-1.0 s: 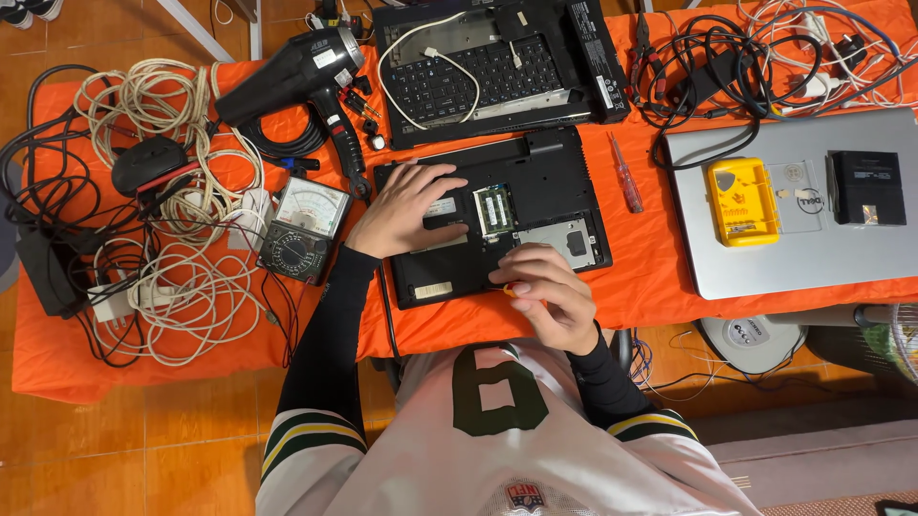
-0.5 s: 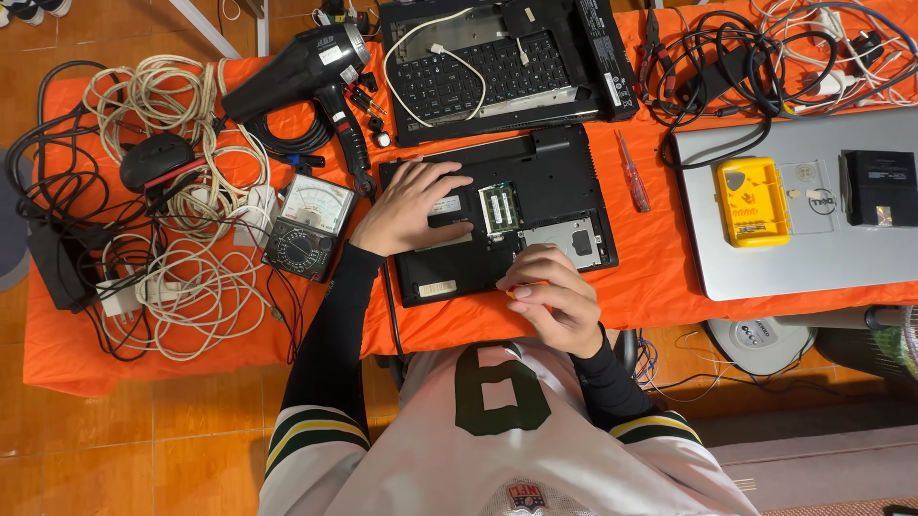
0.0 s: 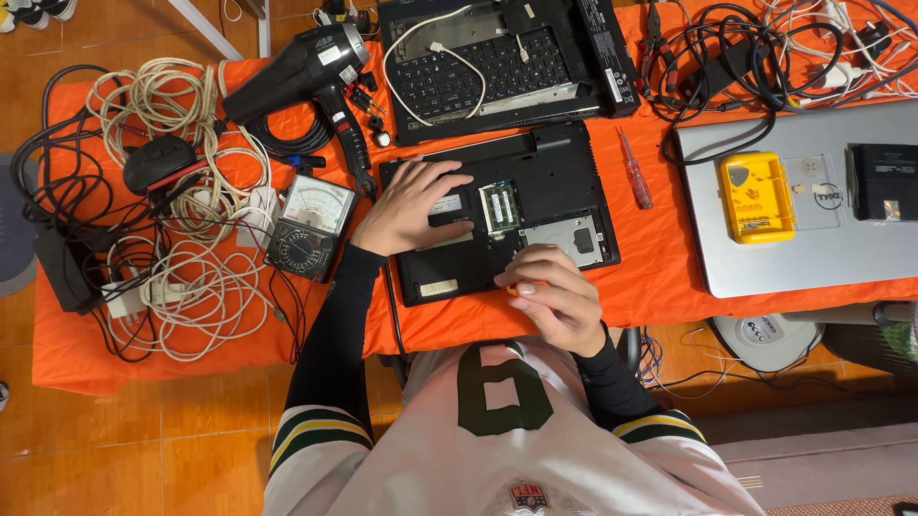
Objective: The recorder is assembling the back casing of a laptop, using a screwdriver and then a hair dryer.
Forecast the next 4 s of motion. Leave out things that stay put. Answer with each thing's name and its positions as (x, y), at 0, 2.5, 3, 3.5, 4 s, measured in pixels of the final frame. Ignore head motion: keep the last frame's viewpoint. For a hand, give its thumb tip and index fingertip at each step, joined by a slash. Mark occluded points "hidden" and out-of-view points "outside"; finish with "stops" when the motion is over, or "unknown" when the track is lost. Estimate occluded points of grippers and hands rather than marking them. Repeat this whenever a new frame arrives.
yellow-handled screwdriver: (516, 290) (513, 250) (699, 219) (644, 176) (643, 215)
right hand: (510, 303)/(518, 284) (520, 269)/(539, 254) (711, 231)/(761, 237) (633, 211)/(638, 201) (632, 218)/(633, 196)

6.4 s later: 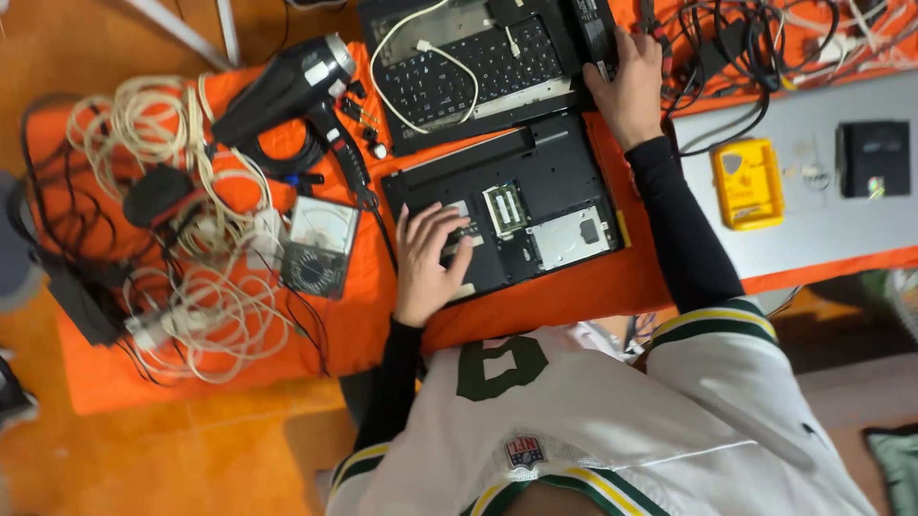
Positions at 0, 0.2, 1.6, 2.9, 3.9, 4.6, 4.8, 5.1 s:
black laptop battery: (592, 29) (592, 18) (460, 53) stops
black L-shaped laptop cover panel: (556, 20) (556, 20) (555, 19) (564, 187) (524, 214) (508, 214) (506, 216) (503, 223)
left hand: (467, 239)/(463, 222) (467, 235)/(463, 220) (464, 222)/(464, 207) (443, 244)/(410, 213) (430, 233)/(403, 201) (487, 266)/(446, 216) (488, 271)/(446, 217) (492, 273)/(441, 212)
right hand: (590, 69)/(616, 25) (591, 63)/(617, 23) (566, 34)/outside (625, 179)/(612, 179) (565, 196)/(588, 207) (551, 210)/(564, 164) (549, 213)/(557, 171) (549, 215)/(552, 178)

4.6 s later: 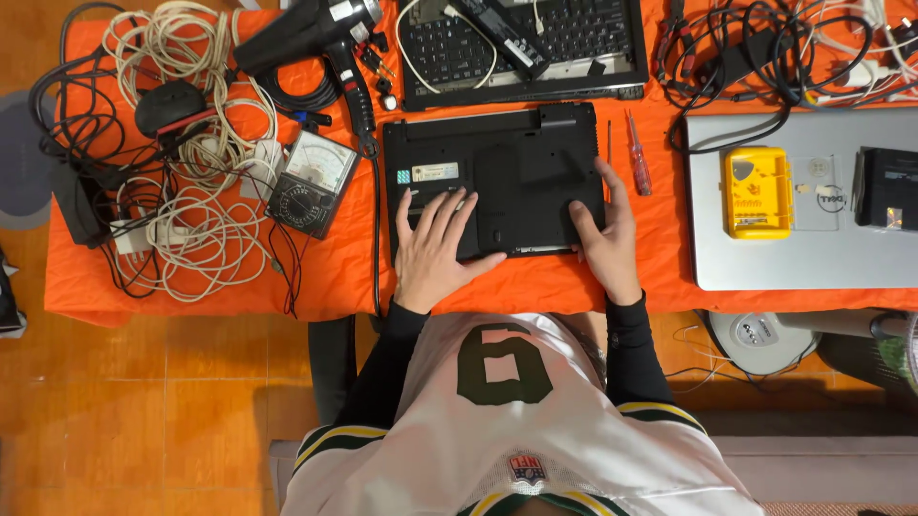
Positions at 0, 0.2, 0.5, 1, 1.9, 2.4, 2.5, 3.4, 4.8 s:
left hand: (501, 252)/(468, 194) (501, 258)/(468, 195) (505, 262)/(463, 190) (505, 263)/(467, 193) (507, 264)/(474, 196) (504, 264)/(476, 195) (504, 259)/(481, 195) (510, 211)/(516, 171) (531, 247)/(530, 181)
right hand: (575, 204)/(594, 160) (572, 208)/(586, 167) (572, 210)/(580, 174) (576, 212)/(569, 195) (576, 215)/(564, 218) (573, 213)/(560, 216) (571, 211)/(559, 211) (568, 205)/(583, 163) (553, 225)/(596, 166)

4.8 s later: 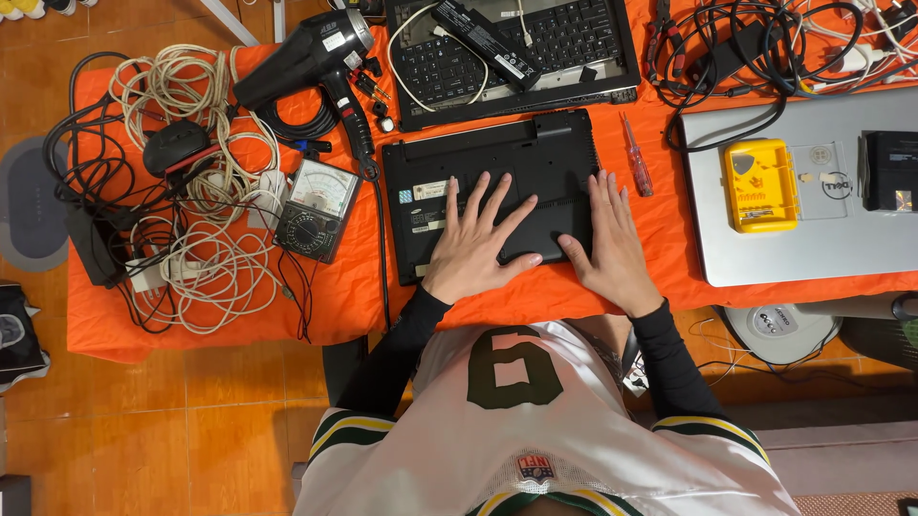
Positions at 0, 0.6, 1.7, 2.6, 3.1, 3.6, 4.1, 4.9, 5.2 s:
left hand: (537, 262)/(532, 197) (539, 264)/(536, 204) (535, 263)/(532, 202) (539, 263)/(528, 205) (541, 265)/(538, 205) (545, 263)/(546, 205) (547, 264)/(542, 201) (557, 261)/(555, 193) (564, 264)/(557, 200)
right hand: (558, 239)/(595, 178) (555, 252)/(597, 182) (557, 249)/(590, 184) (554, 250)/(593, 180) (556, 249)/(597, 181) (574, 251)/(604, 182) (576, 254)/(606, 182) (575, 256)/(598, 175) (583, 258)/(595, 180)

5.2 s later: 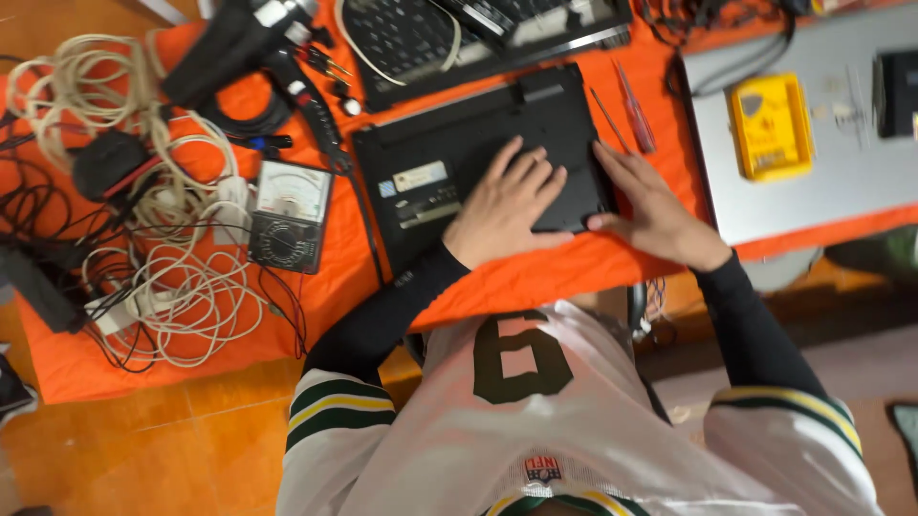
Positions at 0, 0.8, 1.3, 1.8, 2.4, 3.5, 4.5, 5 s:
black L-shaped laptop cover panel: (548, 183) (558, 171) (550, 177) (553, 185) (563, 175) (561, 172) stops
left hand: (570, 237)/(556, 168) (573, 237)/(564, 164) (567, 243)/(566, 170) (568, 243)/(567, 167) (574, 233)/(578, 169) (591, 227)/(604, 182) (304, 107)/(326, 74) (300, 102)/(317, 65)
right hand: (589, 228)/(596, 143) (600, 220)/(614, 130) (596, 230)/(607, 136) (597, 230)/(602, 133) (604, 218)/(607, 134) (609, 197)/(621, 137) (454, 231)/(447, 185) (453, 228)/(442, 174)

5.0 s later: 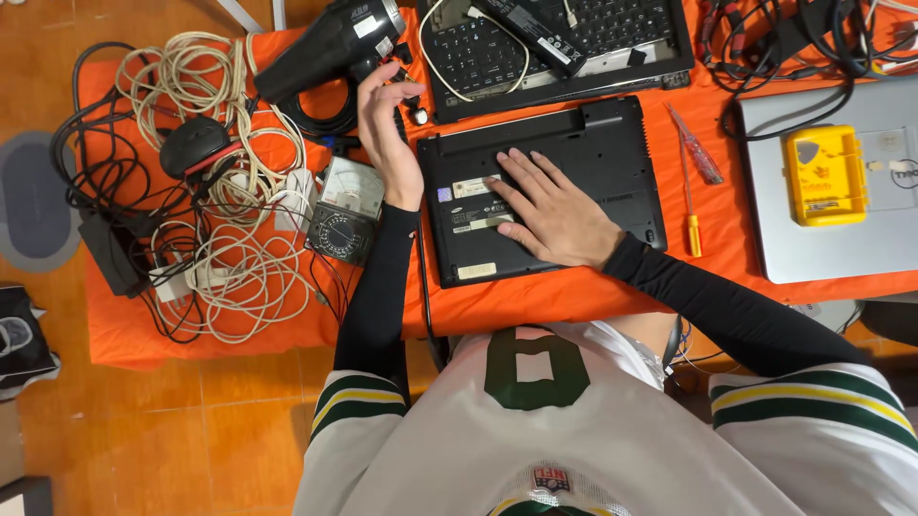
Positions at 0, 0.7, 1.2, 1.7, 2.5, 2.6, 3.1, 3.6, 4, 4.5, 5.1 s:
black hair dryer: (337, 46) (350, 47) (340, 41) outside (814, 203) (812, 221) (753, 244) (725, 279) (737, 266) (722, 271) (688, 270)
left hand: (381, 95)/(398, 68) (414, 95)/(393, 86) (407, 99)/(372, 93) (467, 107)/(429, 115) (427, 102)/(419, 92) (400, 86)/(394, 80) (374, 71)/(374, 67) (371, 68)/(372, 67) (371, 67)/(372, 63) (373, 63)/(374, 61) (375, 58)/(377, 56)
right hand: (500, 230)/(494, 179) (493, 190)/(483, 151) (495, 184)/(480, 156) (513, 157)/(520, 94) (725, 227)/(721, 239) (722, 243)/(722, 252) (695, 271)/(700, 272) (696, 303)/(690, 283) (704, 297)/(702, 268) (693, 306)/(686, 268) (648, 298)/(635, 262)

